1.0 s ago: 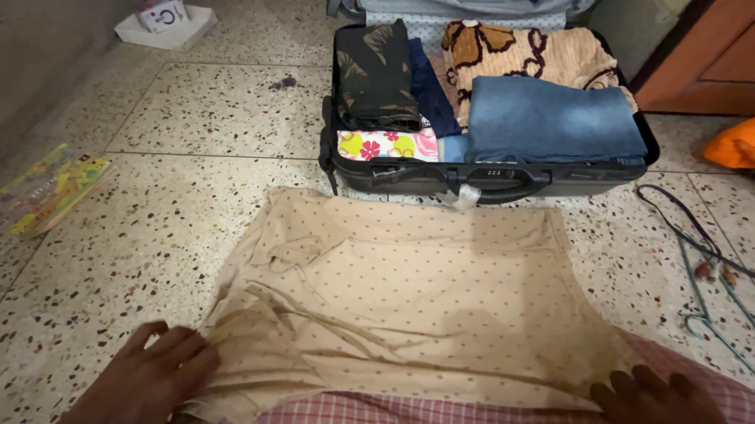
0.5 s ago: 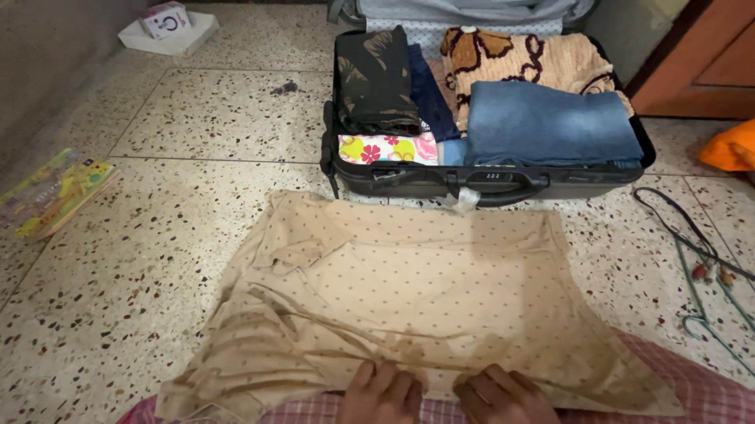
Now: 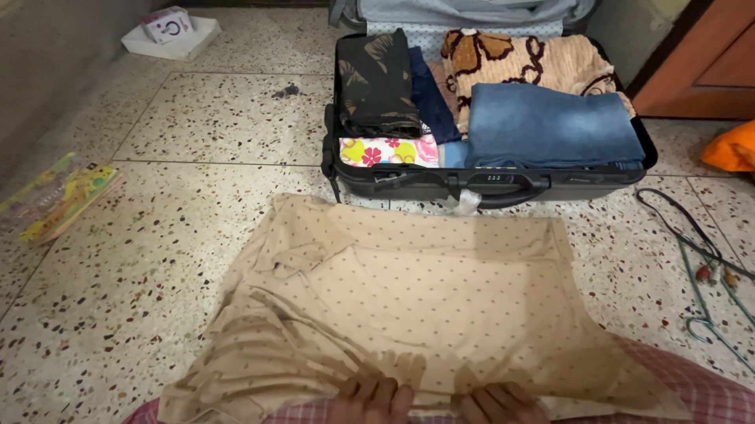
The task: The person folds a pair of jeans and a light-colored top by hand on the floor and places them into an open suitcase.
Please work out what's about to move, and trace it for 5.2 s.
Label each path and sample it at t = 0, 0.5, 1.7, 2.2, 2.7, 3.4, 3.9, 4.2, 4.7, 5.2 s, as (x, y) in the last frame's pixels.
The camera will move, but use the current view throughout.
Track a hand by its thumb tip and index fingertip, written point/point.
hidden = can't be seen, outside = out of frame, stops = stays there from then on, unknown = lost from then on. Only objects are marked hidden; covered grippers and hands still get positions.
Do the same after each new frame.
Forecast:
beige dotted top: (415, 312) (416, 315) (409, 317) (408, 313) (401, 313) (399, 309) (404, 308) stops
left hand: (401, 404)/(393, 391) (339, 363)/(327, 352) (260, 326)/(249, 323) (233, 326)/(217, 320) (240, 380)/(248, 360) (220, 380)/(221, 356) (227, 320)/(203, 321) (214, 335)/(209, 319) (267, 311)/(276, 303) (276, 308)/(268, 292)
right hand: (469, 411)/(466, 397) outside/(466, 418) (332, 366)/(331, 355) (289, 370)/(290, 360) (295, 367)/(294, 356) (277, 329)/(253, 314) (286, 346)/(237, 333) (303, 303)/(273, 285) (318, 300)/(309, 293) (339, 295)/(314, 280)

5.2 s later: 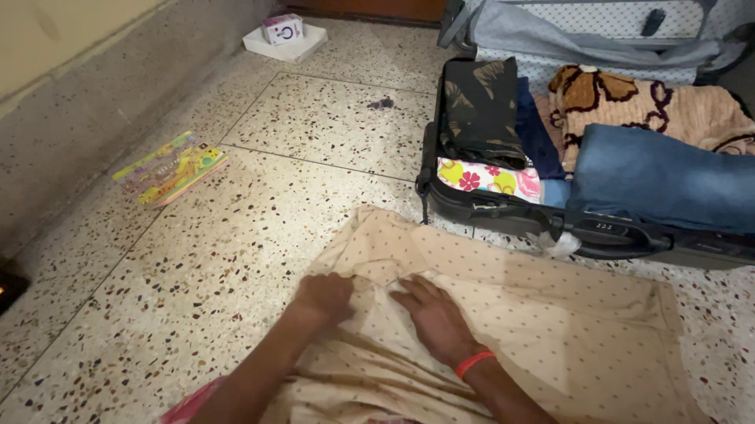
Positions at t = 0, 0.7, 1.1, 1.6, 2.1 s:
left hand: (352, 314)/(345, 296) (327, 283)/(326, 269) (312, 278)/(311, 265) (322, 330)/(317, 280) (309, 412)/(336, 388)
right hand: (418, 316)/(395, 295) (397, 328)/(379, 302) (389, 338)/(378, 301) (387, 361)/(370, 322) outside/(451, 416)

